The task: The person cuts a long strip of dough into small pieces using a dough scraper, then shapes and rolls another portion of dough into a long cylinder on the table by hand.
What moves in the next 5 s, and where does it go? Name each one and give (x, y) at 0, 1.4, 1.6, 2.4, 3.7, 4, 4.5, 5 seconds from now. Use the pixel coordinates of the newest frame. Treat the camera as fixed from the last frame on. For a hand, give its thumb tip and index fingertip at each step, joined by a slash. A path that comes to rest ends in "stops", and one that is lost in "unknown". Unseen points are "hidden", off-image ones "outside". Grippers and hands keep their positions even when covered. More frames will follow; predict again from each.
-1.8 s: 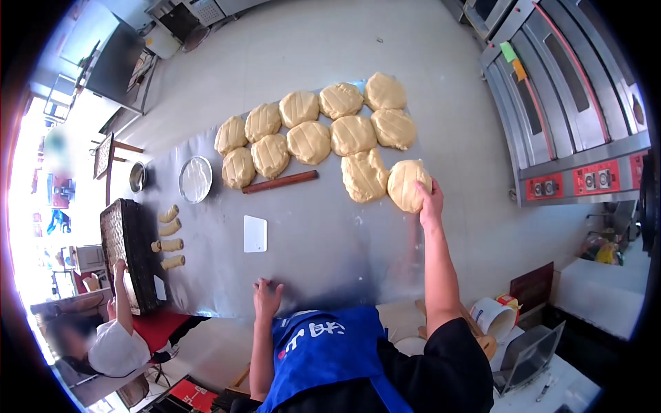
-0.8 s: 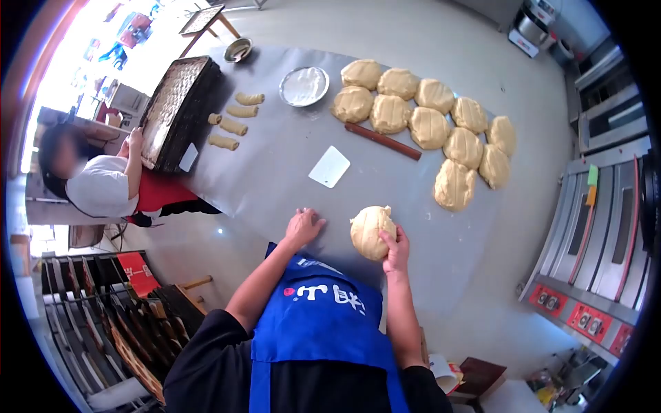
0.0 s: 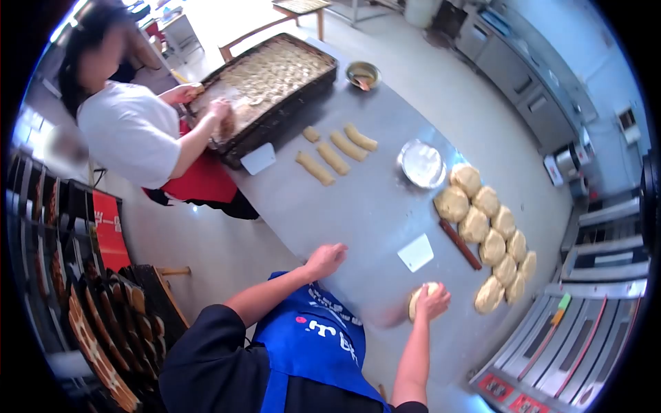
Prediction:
portion of yellow dough: (422, 303) (420, 304) (404, 304) (401, 218) (397, 241) (390, 242) (397, 230) (393, 264)
left hand: (344, 254)/(344, 248) (301, 251)/(300, 244) (312, 251)/(312, 242) (279, 249)/(279, 241) (324, 285)/(324, 274) (313, 270)/(314, 260) (313, 215)/(315, 208) (397, 251)/(394, 249)
right hand: (426, 286)/(441, 284) (426, 300)/(448, 298) (408, 306)/(431, 304) (396, 199)/(415, 193) (400, 217)/(408, 219) (386, 227)/(395, 226) (393, 209)/(400, 217) (403, 254)/(407, 250)

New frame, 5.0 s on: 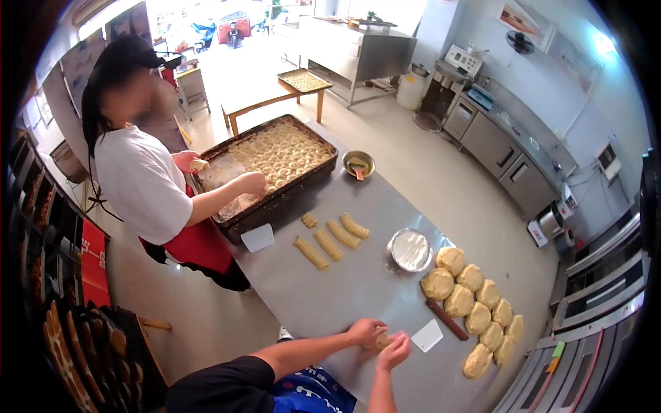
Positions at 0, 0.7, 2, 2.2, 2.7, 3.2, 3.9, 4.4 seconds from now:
portion of yellow dough: (383, 341) (382, 342) (390, 339) (388, 349) (385, 347) (386, 349) (379, 360) (385, 354)
left hand: (387, 329)/(383, 327) (394, 323)/(387, 326) (393, 333)/(401, 326) (377, 356)/(389, 346) (391, 336)/(386, 336) (378, 351)/(385, 338) (382, 351)/(375, 353) (380, 353)/(385, 343)
right hand: (393, 332)/(396, 328) (398, 326)/(398, 332) (392, 336)/(402, 329) (376, 364)/(394, 354) (398, 339)/(396, 342) (393, 349)/(396, 346) (388, 358)/(387, 360) (397, 354)/(398, 353)

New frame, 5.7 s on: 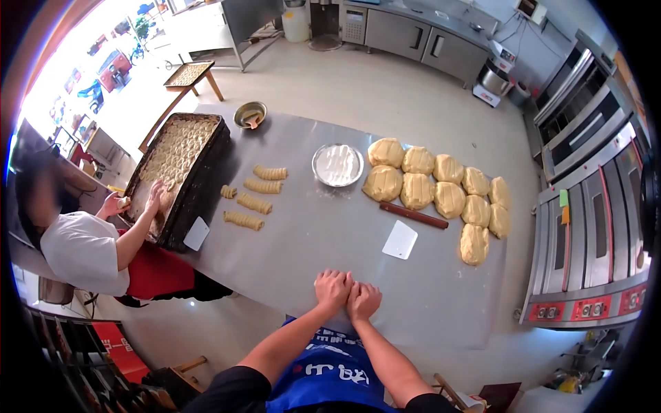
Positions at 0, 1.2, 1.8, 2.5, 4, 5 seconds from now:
portion of yellow dough: (349, 292) (353, 276) (360, 293) (349, 276) (345, 279) (342, 297)
left hand: (350, 273)/(345, 279) (351, 258)/(346, 244) (353, 279)/(349, 279) (347, 274)/(343, 264) (344, 263)/(340, 266) (262, 295)/(263, 292)
right hand: (357, 281)/(357, 286) (357, 250)/(362, 254) (377, 273)/(374, 275) (354, 276)/(360, 269) (352, 262)/(352, 267) (323, 319)/(333, 297)

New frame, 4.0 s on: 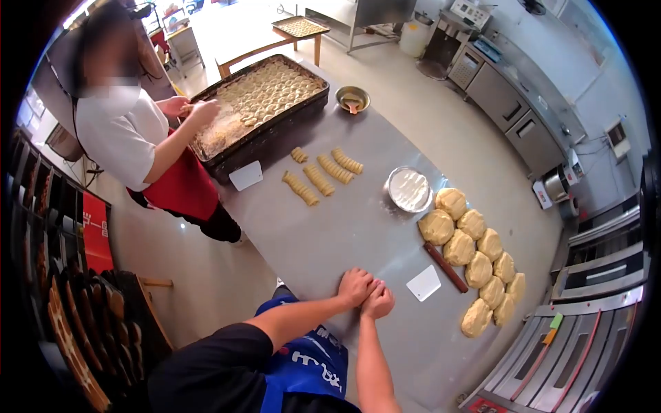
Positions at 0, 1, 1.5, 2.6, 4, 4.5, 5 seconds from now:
portion of yellow dough: (368, 292) (358, 307) (382, 270) (376, 286) (350, 309) (380, 283) (361, 301)
left hand: (377, 279)/(370, 279) (289, 268)/(290, 266) (284, 265)/(286, 264) (394, 269)/(398, 245) (329, 310)/(341, 290) (378, 266)/(382, 244) (357, 303)/(367, 285)
right hand: (383, 281)/(378, 285) (329, 318)/(351, 303) (373, 250)/(392, 242) (396, 267)/(421, 266) (348, 333)/(361, 320) (391, 288)/(407, 276) (351, 305)/(371, 295)

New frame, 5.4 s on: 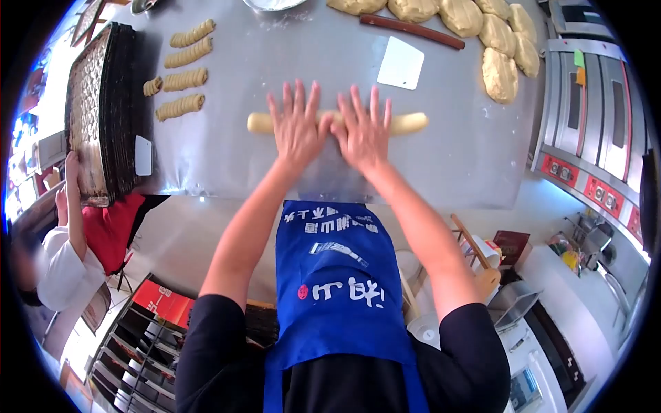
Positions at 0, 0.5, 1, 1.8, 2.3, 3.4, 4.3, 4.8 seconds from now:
portion of yellow dough: (337, 122) (336, 149) (347, 155) (343, 145) (344, 160) (349, 136) (354, 120) (348, 137)
left hand: (332, 117)/(316, 85) (300, 140)/(285, 111) (306, 165)/(300, 140) (368, 143)/(350, 108) (283, 154)/(260, 131) (337, 97)/(318, 68) (362, 116)/(344, 89) (304, 137)/(290, 111)
right hand: (333, 125)/(343, 96) (336, 146)/(346, 115) (349, 161)/(365, 130) (384, 148)/(402, 117) (407, 163)/(424, 136) (405, 100)/(428, 69) (404, 113)/(424, 90) (361, 136)/(376, 105)

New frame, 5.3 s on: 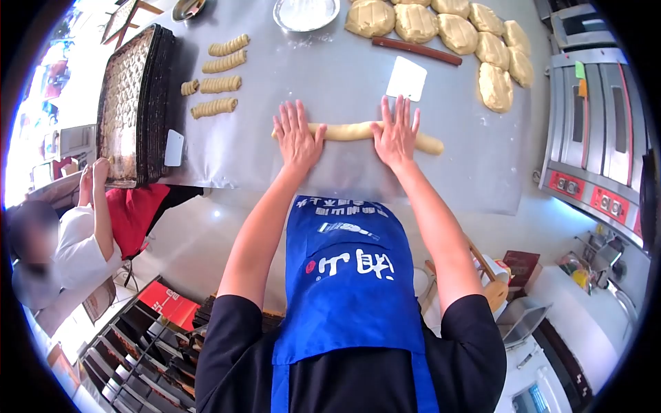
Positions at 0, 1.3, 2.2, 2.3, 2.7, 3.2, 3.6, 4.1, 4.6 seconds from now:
portion of yellow dough: (357, 131) (366, 138) (360, 140) (359, 139) (349, 138) (331, 137) (314, 137) (329, 135) (364, 144)
left hand: (323, 125)/(299, 101) (412, 159)/(416, 131) (367, 123)/(350, 97) (366, 125)/(351, 98) (335, 126)/(320, 96) (236, 131)/(223, 115) (194, 191)/(194, 181) (224, 137)/(227, 125) (419, 168)/(425, 130)
right hand: (372, 124)/(383, 98) (440, 157)/(436, 139) (379, 116)/(399, 95) (376, 114)/(396, 91) (350, 117)/(366, 89) unknown

